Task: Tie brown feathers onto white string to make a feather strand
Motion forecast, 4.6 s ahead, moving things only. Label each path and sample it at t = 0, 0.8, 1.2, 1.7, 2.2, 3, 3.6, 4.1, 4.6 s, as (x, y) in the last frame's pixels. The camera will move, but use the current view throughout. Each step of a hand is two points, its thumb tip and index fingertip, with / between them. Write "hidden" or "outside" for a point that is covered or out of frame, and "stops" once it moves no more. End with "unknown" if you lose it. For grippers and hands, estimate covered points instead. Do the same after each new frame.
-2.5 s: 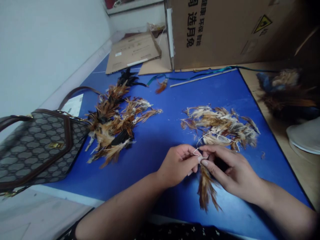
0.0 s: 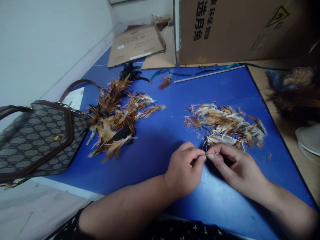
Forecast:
small brown feather bundle: (204, 159) (203, 157) (202, 158) (204, 159) (201, 160) (204, 167) (203, 169) (207, 168) (207, 171)
white string: (208, 139) (207, 139) (206, 141) (206, 142) (206, 148) (207, 149) (208, 150) (212, 157) (211, 156)
left hand: (202, 156)/(206, 157) (199, 156)/(202, 160) (196, 158)/(195, 160) (202, 160)/(204, 158) (197, 156)/(199, 157) (197, 158)/(198, 156) (201, 157)/(200, 158) (205, 168)/(203, 169) (204, 169)/(203, 167)
right hand: (210, 155)/(209, 159) (208, 155)/(206, 156) (212, 153)/(209, 155) (211, 154)/(209, 156) (214, 154)/(210, 155) (215, 154)/(211, 153) (216, 157)/(211, 156) unknown

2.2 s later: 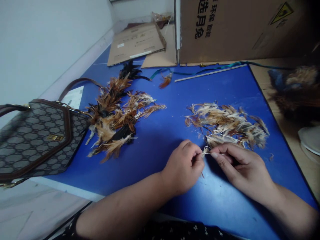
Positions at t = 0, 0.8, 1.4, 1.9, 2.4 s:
small brown feather bundle: (202, 160) (205, 167) (205, 169) (208, 169) (208, 172)
white string: (207, 148) (208, 150) (209, 150) (213, 157) (212, 157)
left hand: (198, 156)/(200, 158) (198, 158)/(199, 156) (202, 158)/(201, 159) (206, 169)/(204, 169) (205, 170)/(204, 168)

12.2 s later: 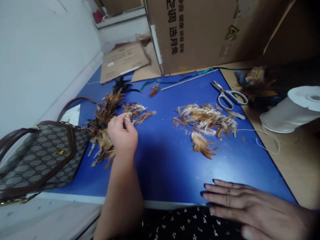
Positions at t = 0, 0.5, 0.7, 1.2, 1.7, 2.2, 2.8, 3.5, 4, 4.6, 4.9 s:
small brown feather bundle: (127, 124) (132, 126) (134, 127) (138, 129) stops
tan and cream feather bunch: (202, 144) (202, 144) (202, 144) (190, 129) (199, 124) (206, 130) (206, 130) (204, 129) (207, 126) stops
left hand: (129, 120)/(129, 115) (142, 120)/(134, 109) (150, 121)/(146, 111) (170, 130)/(173, 124) (179, 130)/(182, 130) (197, 126)/(196, 127) (205, 129)/(198, 133) (201, 129)/(197, 135) (197, 127)/(193, 131) (202, 131)/(198, 134) (200, 131)/(202, 132)
right hand: (239, 230)/(212, 207) (208, 164)/(194, 155) (202, 207)/(181, 195) (194, 140)/(195, 137) (206, 128)/(206, 134) (208, 129)/(206, 139) (202, 132)/(203, 139) (203, 131)/(203, 140) (206, 126)/(206, 136) (201, 133)/(204, 139) (202, 132)/(205, 140)

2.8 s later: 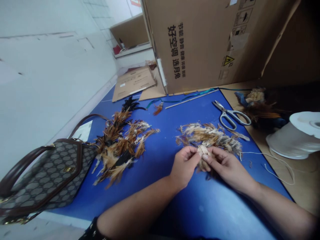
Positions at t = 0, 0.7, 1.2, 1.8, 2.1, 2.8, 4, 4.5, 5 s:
tan and cream feather bunch: (205, 156) (204, 155) (207, 153) (209, 153) (209, 152) (208, 151) (203, 155) (200, 152) (207, 148)
left hand: (205, 153)/(199, 156) (201, 152)/(198, 157) (197, 149)/(194, 153) (202, 154)/(199, 156) (201, 154)/(203, 154) (195, 150)/(200, 153) (197, 151)/(201, 155) (189, 145)/(192, 146) (185, 144)/(187, 145)
right hand: (202, 156)/(204, 162) (203, 154)/(204, 164) (206, 150)/(208, 159) (201, 156)/(206, 162) (202, 155)/(207, 163) (203, 154)/(206, 161) (203, 153)/(207, 164) (206, 152)/(208, 164) (210, 148)/(212, 158)

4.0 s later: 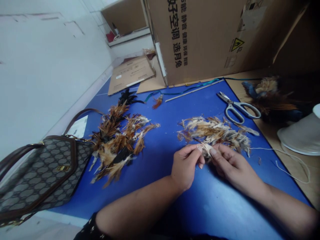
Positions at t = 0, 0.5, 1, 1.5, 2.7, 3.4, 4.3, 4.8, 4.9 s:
tan and cream feather bunch: (209, 151) (206, 148) (213, 144) (209, 150) (212, 144) (212, 144) (216, 143) (216, 150) (217, 152)
left hand: (202, 147)/(206, 151) (193, 142)/(196, 142) (189, 140)/(191, 141) (198, 147)/(201, 146) (200, 143)/(202, 146) (202, 153)/(208, 153) (204, 152)/(210, 156) (216, 164)/(200, 138) (217, 166)/(202, 139)
right hand: (209, 151)/(212, 161) (212, 149)/(214, 161) (217, 145)/(218, 155) (210, 150)/(213, 156) (211, 147)/(213, 152) (212, 151)/(215, 158) (216, 148)/(217, 155) (217, 160)/(210, 155) (216, 161)/(206, 157)

